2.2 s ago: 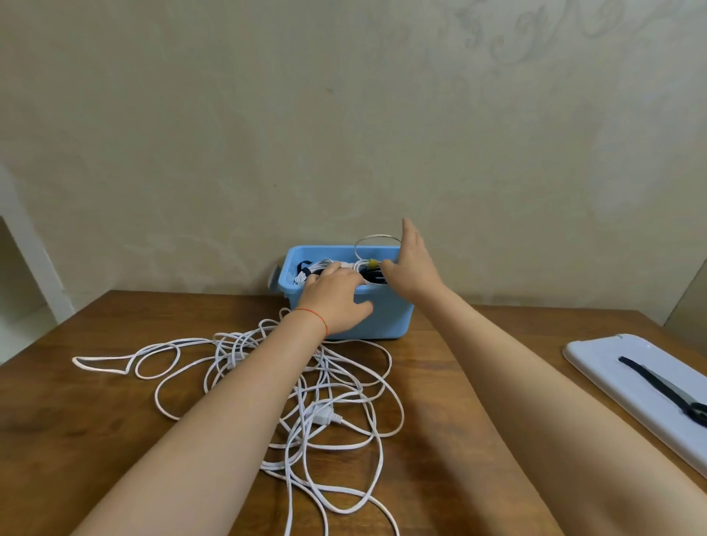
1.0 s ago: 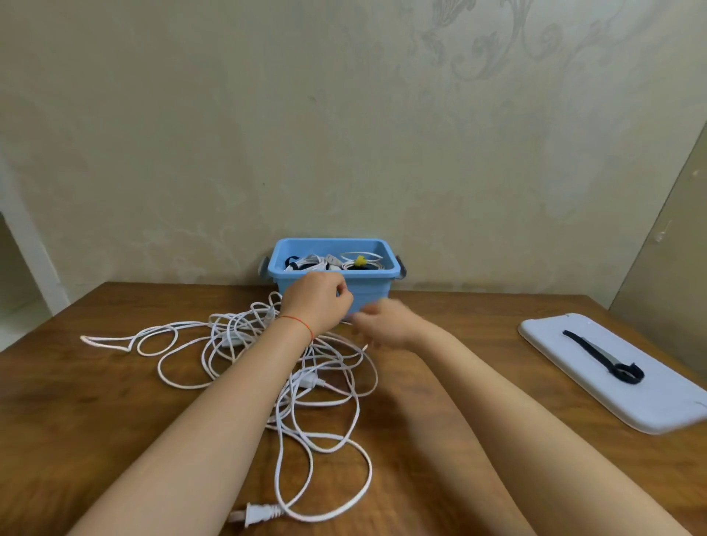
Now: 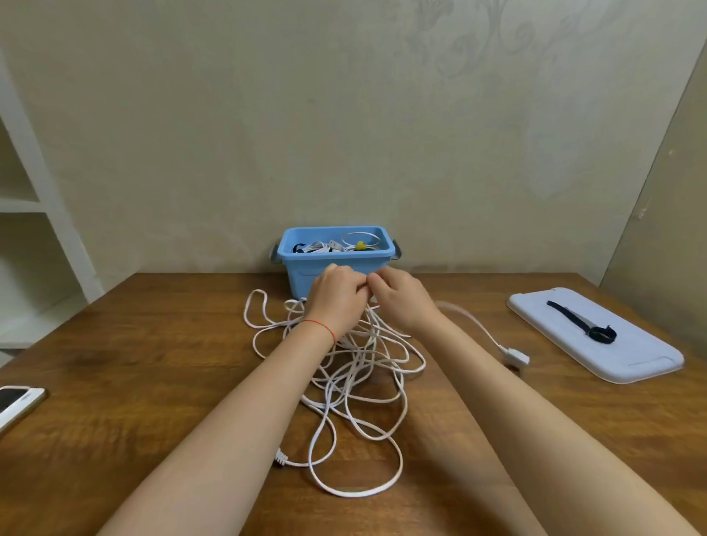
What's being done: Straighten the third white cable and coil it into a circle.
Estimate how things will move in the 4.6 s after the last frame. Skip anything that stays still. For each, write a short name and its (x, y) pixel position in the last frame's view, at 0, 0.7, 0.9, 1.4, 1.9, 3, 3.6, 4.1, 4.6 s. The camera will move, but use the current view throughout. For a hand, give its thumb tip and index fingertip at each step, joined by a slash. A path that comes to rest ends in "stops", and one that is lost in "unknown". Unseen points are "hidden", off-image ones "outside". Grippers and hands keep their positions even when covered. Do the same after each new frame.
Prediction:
long white extension cable: (359, 337) (335, 328) (325, 262) (318, 292) (260, 304) (281, 314) (314, 318) (377, 321) (365, 306)
long white extension cable: (353, 392) (347, 377) (318, 311) (281, 323) (234, 333) (267, 348) (292, 334) (292, 334) (280, 347)
left hand: (368, 284)/(365, 288) (306, 307)/(308, 322) (242, 260)/(247, 265) (372, 348)/(370, 322) (307, 319)/(301, 313) (397, 369)/(394, 355) (391, 324)/(396, 318) (383, 305)/(378, 315) (350, 309)/(346, 320)
right hand: (371, 280)/(371, 297) (371, 294)/(372, 301) (428, 250)/(426, 260) (412, 268)/(403, 276) (494, 306)/(499, 300) (426, 323)/(425, 323) (428, 309)/(429, 309) (390, 328)/(381, 310) (419, 317)/(412, 291)

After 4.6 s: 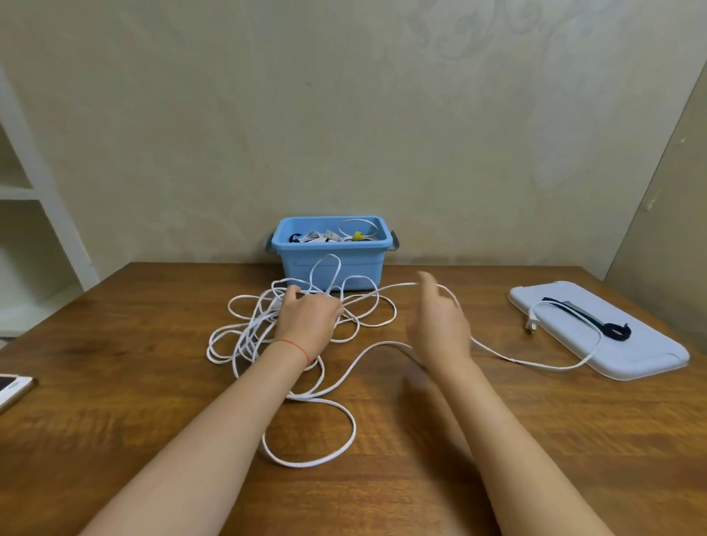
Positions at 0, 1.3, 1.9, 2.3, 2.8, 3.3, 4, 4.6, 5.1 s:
long white extension cable: (359, 296) (344, 324) (337, 262) (341, 318) (316, 278) (331, 304) (320, 300) (342, 315) (342, 324)
long white extension cable: (260, 337) (311, 373) (305, 298) (315, 358) (299, 316) (312, 328) (309, 321) (320, 339) (318, 348)
left hand: (343, 300)/(340, 311) (345, 324)/(335, 318) (288, 225)/(295, 252) (331, 279)/(332, 297) (249, 262)/(259, 263) (318, 292)/(314, 324) (326, 321)/(264, 273) (326, 308)/(323, 279) (331, 313)/(318, 282)
right hand: (415, 308)/(408, 282) (365, 318)/(368, 314) (388, 247)/(382, 252) (345, 299)/(351, 318) (386, 277)/(382, 276) (380, 292)/(378, 306) (391, 285)/(384, 288) (366, 320)/(364, 306) (369, 336)/(381, 350)

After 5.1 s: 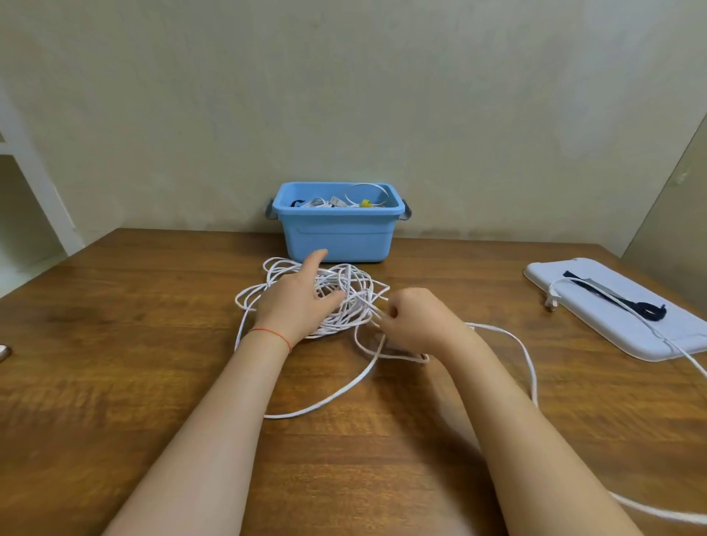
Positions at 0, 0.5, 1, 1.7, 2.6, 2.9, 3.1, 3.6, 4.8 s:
long white extension cable: (351, 296) (340, 303) (330, 271) (335, 309) (327, 271) (316, 279) (326, 282) (353, 283) (341, 286)
long white extension cable: (337, 315) (332, 328) (321, 307) (321, 338) (321, 303) (316, 305) (322, 305) (335, 315) (331, 317)
left hand: (340, 284)/(326, 250) (319, 271)/(320, 277) (261, 244)/(266, 249) (317, 257)/(314, 287) (299, 281)/(263, 273) (248, 231)/(213, 237) (285, 229)/(281, 248) (348, 265)/(330, 285) (322, 241)/(300, 267)
right hand: (382, 309)/(395, 324) (353, 299)/(355, 303) (371, 264)/(368, 264) (361, 307)/(361, 308) (417, 264)/(408, 269) (396, 313)/(403, 323) (378, 301)/(374, 302) (368, 283)/(389, 288) (389, 263)/(385, 278)

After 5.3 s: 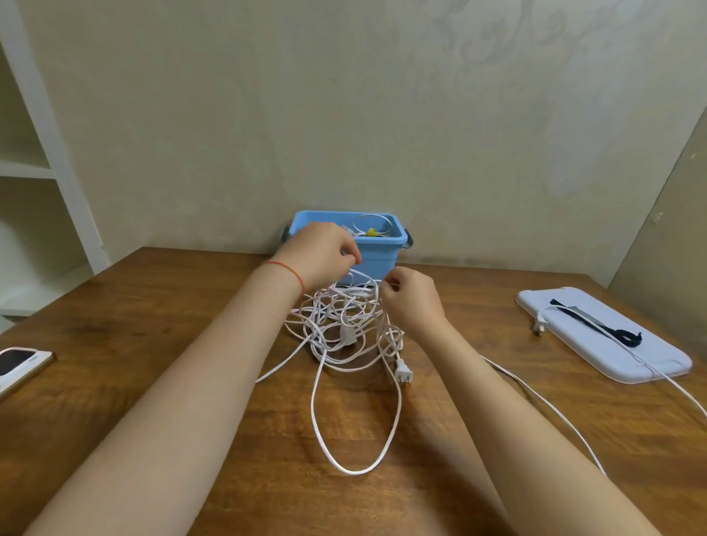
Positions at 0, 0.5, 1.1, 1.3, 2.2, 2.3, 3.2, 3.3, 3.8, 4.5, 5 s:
long white extension cable: (348, 304) (360, 301) (354, 265) (369, 283) (348, 321) (352, 309) (373, 276) (361, 281) (376, 281) (378, 268) (379, 278)
long white extension cable: (337, 332) (344, 337) (334, 332) (323, 340) (331, 370) (325, 369) (302, 348) stops
left hand: (351, 264)/(358, 265) (354, 267)/(353, 266) (350, 252)/(324, 275) (281, 283)/(277, 285) (352, 345)/(343, 307) (347, 340)/(337, 304) (336, 284)/(333, 293) (348, 277)/(346, 286) (326, 278)/(325, 290) (334, 282)/(331, 295) (309, 283)/(307, 294)
right hand: (384, 281)/(380, 288) (386, 280)/(381, 281) (441, 246)/(436, 246) (497, 250)/(492, 249) (357, 316)/(358, 315) (366, 292)/(368, 296) (418, 286)/(407, 274) (375, 285)/(362, 265) (425, 274)/(425, 275) (421, 275)/(414, 275) (451, 268)/(444, 276)

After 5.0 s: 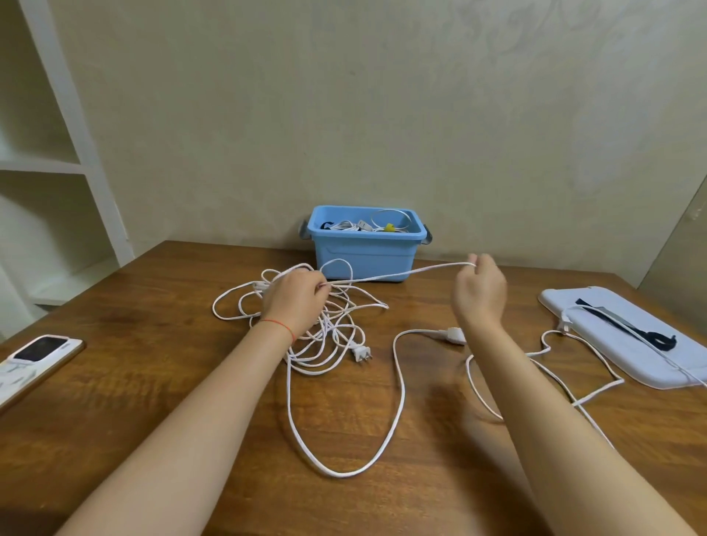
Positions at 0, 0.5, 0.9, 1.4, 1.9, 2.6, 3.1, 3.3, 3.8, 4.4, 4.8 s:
long white extension cable: (398, 274) (373, 275) (397, 256) (378, 272) (400, 270) (352, 311) (369, 278) (378, 294) (403, 267) (443, 287) (362, 299)
left hand: (326, 278)/(324, 289) (370, 267)/(362, 275) (332, 281)/(333, 287) (363, 266)/(358, 278) (311, 284)/(319, 282) (338, 343)/(339, 280) (316, 286)/(302, 263) (305, 285)/(297, 280) (350, 283)/(356, 271) (381, 281)/(377, 285) (351, 292)/(352, 305)
right hand: (472, 264)/(464, 272) (376, 275)/(375, 275) (462, 245)/(453, 257) (384, 274)/(379, 258) (471, 257)/(462, 268) (349, 308)/(359, 317) (421, 282)/(418, 293) (453, 303)/(446, 305) (468, 269)/(453, 264) (388, 260)/(380, 264) (371, 296)/(370, 297)

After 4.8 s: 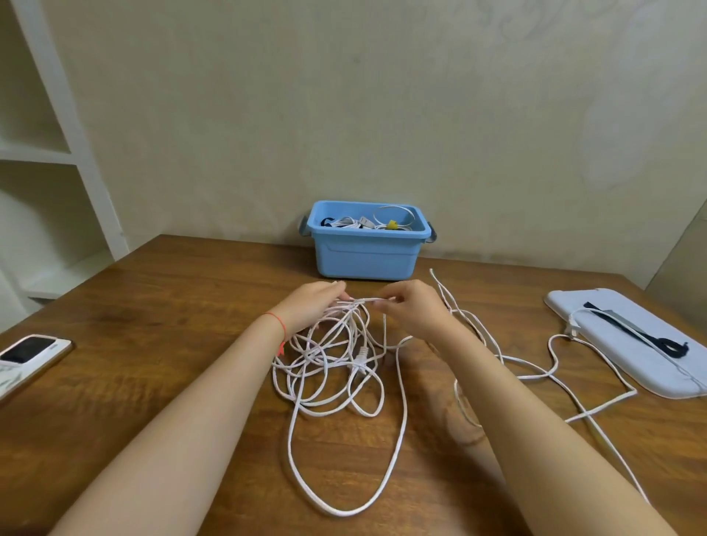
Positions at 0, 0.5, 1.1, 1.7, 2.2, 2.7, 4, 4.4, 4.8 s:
long white extension cable: (365, 301) (404, 225) (449, 253) (404, 294) (377, 259) (429, 231) (442, 246) (435, 266) (432, 274)
long white extension cable: (329, 365) (325, 329) (330, 337) stops
left hand: (352, 293)/(354, 306) (335, 297)/(302, 225) (415, 287)/(413, 265) (377, 279)/(376, 289) (282, 249)/(285, 248) (291, 266)/(295, 260) (396, 256)/(396, 255) (368, 224)/(389, 202) (419, 247)/(405, 285)
right hand: (374, 297)/(372, 299) (482, 234)/(472, 228) (470, 254)/(459, 259) (445, 282)/(434, 269) (463, 263)/(453, 267) (491, 247)/(478, 251) (447, 255)/(445, 276) (447, 263)/(443, 288) (438, 268)/(440, 290)

